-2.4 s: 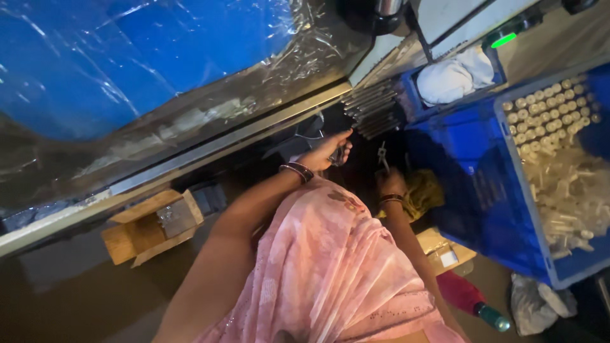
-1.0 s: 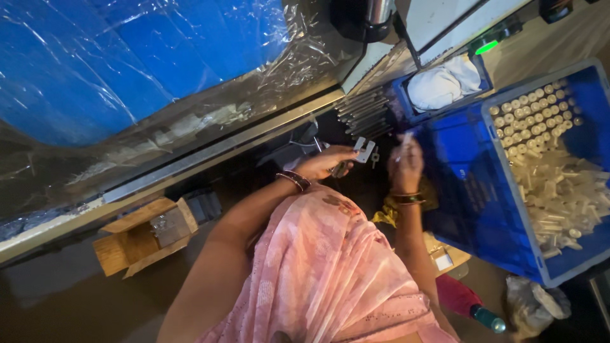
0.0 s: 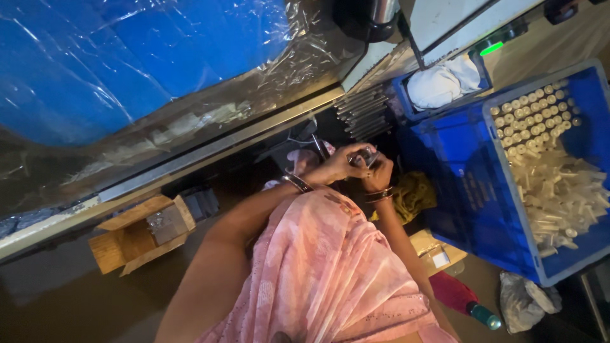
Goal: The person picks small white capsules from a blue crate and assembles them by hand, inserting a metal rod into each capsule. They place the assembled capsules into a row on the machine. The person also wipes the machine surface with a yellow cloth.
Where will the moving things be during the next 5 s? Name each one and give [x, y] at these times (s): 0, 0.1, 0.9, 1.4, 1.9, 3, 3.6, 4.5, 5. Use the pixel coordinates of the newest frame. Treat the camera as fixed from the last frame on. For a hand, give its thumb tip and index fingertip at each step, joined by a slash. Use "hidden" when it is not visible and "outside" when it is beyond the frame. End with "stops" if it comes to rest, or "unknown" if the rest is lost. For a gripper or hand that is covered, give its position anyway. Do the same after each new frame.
slotted metal plate: [368, 157] [368, 158] [352, 159] [364, 176] [375, 191] stops
small white capsule: hidden hidden [398, 169] [440, 162] [496, 153] [521, 143] hidden hidden hidden
thin metal rod: hidden hidden hidden [384, 179] hidden [506, 161] hidden hidden hidden
left hand: [369, 176]/[377, 147] [372, 175]/[378, 151] [364, 147]/[362, 159] [384, 181]/[381, 176] [466, 165]/[476, 163] [508, 146]/[529, 136] [431, 156]/[446, 150] [356, 172]/[364, 156] [348, 157]/[345, 147]
right hand: [355, 153]/[361, 151] [354, 152]/[360, 152] [383, 153]/[388, 170] [386, 181]/[388, 170] [509, 184]/[521, 184] [521, 160]/[528, 160] [437, 169]/[442, 168] [361, 143]/[363, 141] [373, 128]/[368, 126]

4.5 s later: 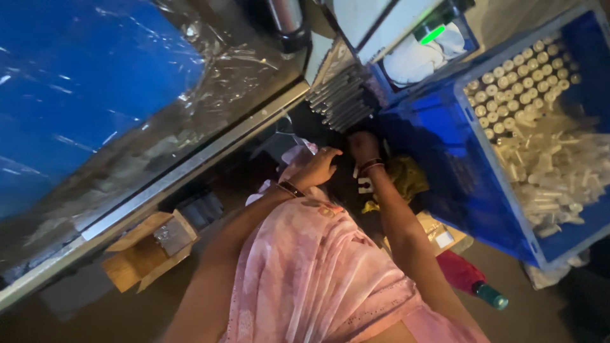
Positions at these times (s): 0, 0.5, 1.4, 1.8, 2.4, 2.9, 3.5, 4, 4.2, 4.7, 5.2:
yellow cloth: [404, 181] [404, 181] [404, 181] [404, 181] [404, 181] [404, 181] [404, 181] [402, 184] [390, 172] [383, 143] [362, 163]
left hand: [341, 164]/[347, 146] [330, 150]/[325, 140] [346, 153]/[327, 148] [341, 136]/[328, 137] [334, 133]/[332, 149] [340, 128]/[341, 141] [355, 111]/[352, 130] [379, 147]/[381, 152] [395, 137]/[398, 162] [375, 138]/[394, 141] [325, 120]/[321, 91]
right hand: [342, 133]/[344, 130] [351, 116]/[346, 114] [345, 154]/[337, 144] [355, 140]/[354, 137] [336, 143]/[345, 143] [344, 142]/[349, 141] [348, 147]/[342, 143] [406, 177]/[427, 166] [379, 183]/[396, 160] [384, 120]/[389, 106] [357, 114]/[365, 91]

